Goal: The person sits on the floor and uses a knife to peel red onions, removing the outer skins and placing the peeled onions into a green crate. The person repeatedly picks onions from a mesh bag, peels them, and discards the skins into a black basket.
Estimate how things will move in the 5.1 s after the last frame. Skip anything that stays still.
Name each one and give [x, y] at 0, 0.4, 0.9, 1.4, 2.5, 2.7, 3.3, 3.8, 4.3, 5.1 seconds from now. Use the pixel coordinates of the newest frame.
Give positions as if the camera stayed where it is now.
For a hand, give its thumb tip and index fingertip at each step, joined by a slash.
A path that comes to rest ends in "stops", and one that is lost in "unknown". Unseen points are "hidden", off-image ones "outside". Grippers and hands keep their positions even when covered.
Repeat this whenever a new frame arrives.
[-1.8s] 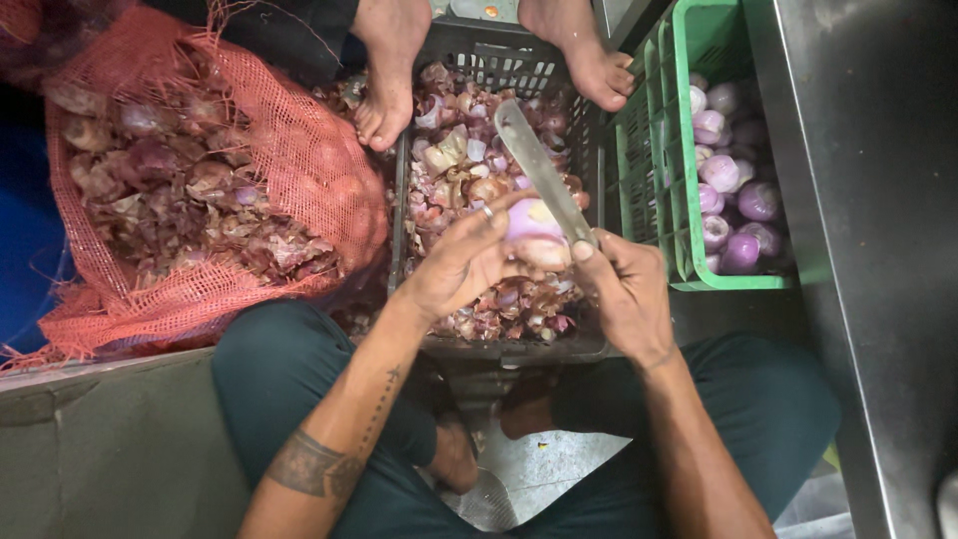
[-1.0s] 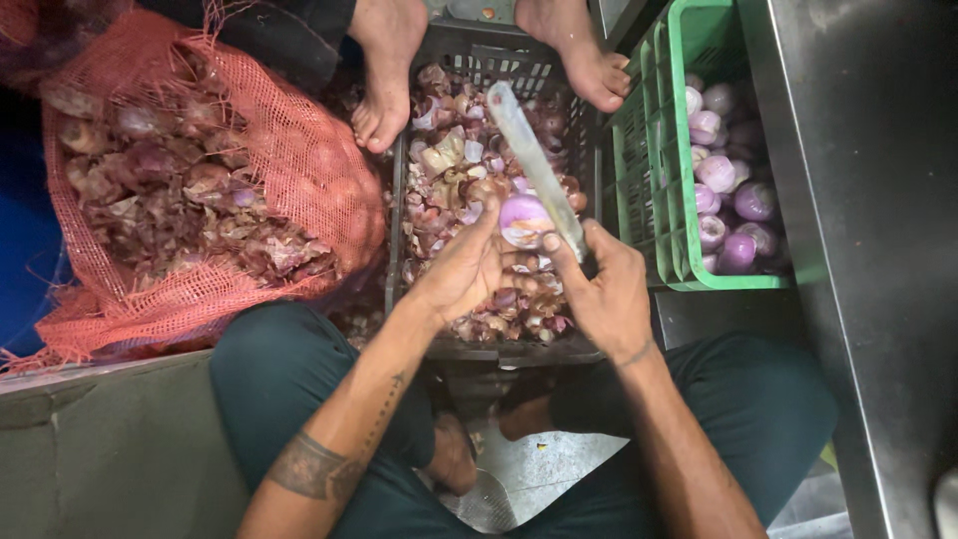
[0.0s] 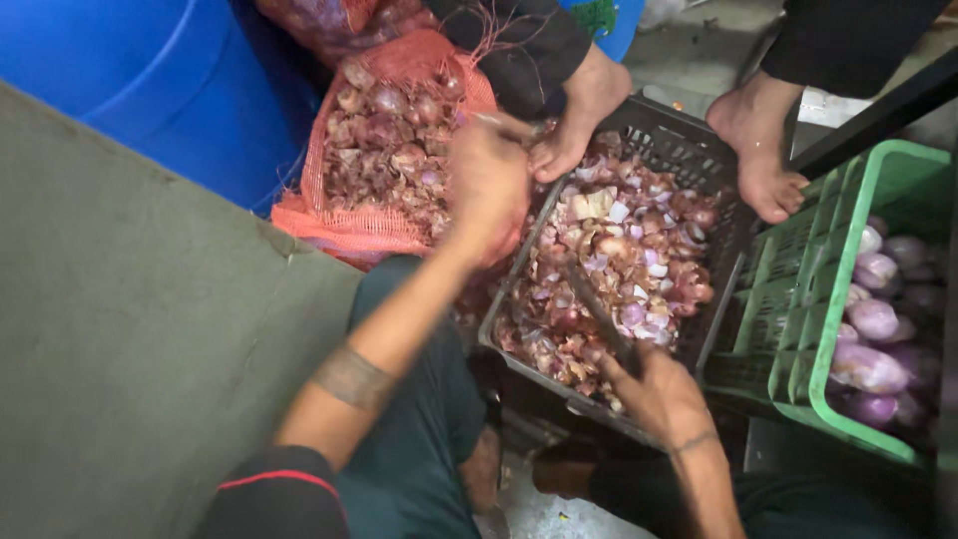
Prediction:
steel knife with black handle: [602, 320] [599, 315] [608, 306] [688, 244] [727, 244] [711, 244] [733, 248] [718, 245] [702, 253] [689, 244]
small round red onion: hidden hidden hidden [611, 268] [665, 296] [660, 292] [647, 283] [660, 271] [674, 296] [665, 298]
left hand: [517, 156]/[525, 145] [410, 150]/[393, 133] [396, 113]/[393, 117] [599, 235]/[610, 244] [634, 260]/[632, 245] [649, 288]/[653, 259] [643, 289]/[641, 261] [647, 292]/[668, 245] [650, 301]/[682, 270] [642, 303]/[671, 274]
right hand: [603, 355]/[629, 354] [599, 352]/[623, 345] [607, 344]/[630, 350] [627, 304]/[644, 298] [647, 310]/[689, 289] [648, 307]/[683, 293] [684, 304]/[691, 302] [718, 309]/[693, 313] [660, 327]/[694, 319] [657, 322]/[688, 311]

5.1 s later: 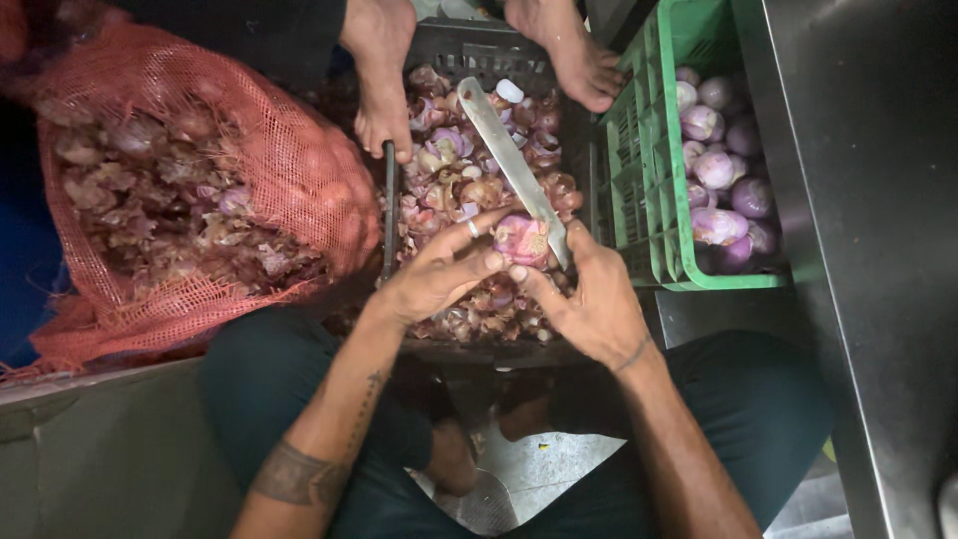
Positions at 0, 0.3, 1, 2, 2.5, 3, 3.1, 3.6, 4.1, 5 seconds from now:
steel knife with black handle: [518, 177] [516, 177] [517, 189] [532, 172] [529, 168] [527, 170] [516, 179] [512, 179] [527, 169] [488, 217]
small round red onion: [521, 240] [522, 246] [518, 243] [506, 226] [506, 231] [502, 243] [505, 248] [502, 258] [506, 263] [497, 262]
left hand: [497, 257]/[522, 210] [501, 264]/[525, 214] [508, 259]/[522, 215] [492, 229]/[502, 204] [492, 239]/[506, 213] [493, 235]/[508, 222] [495, 237]/[505, 221] [507, 242]/[511, 256] [503, 245]/[521, 256] [510, 274]/[503, 236]
right hand: [516, 272]/[546, 245] [517, 268]/[538, 241] [530, 249]/[520, 255] [525, 250]/[548, 226] [525, 254]/[544, 231] [528, 256]/[543, 242] [524, 256]/[539, 243] [531, 262]/[542, 252] [539, 255]/[539, 248] [516, 288]/[519, 261]

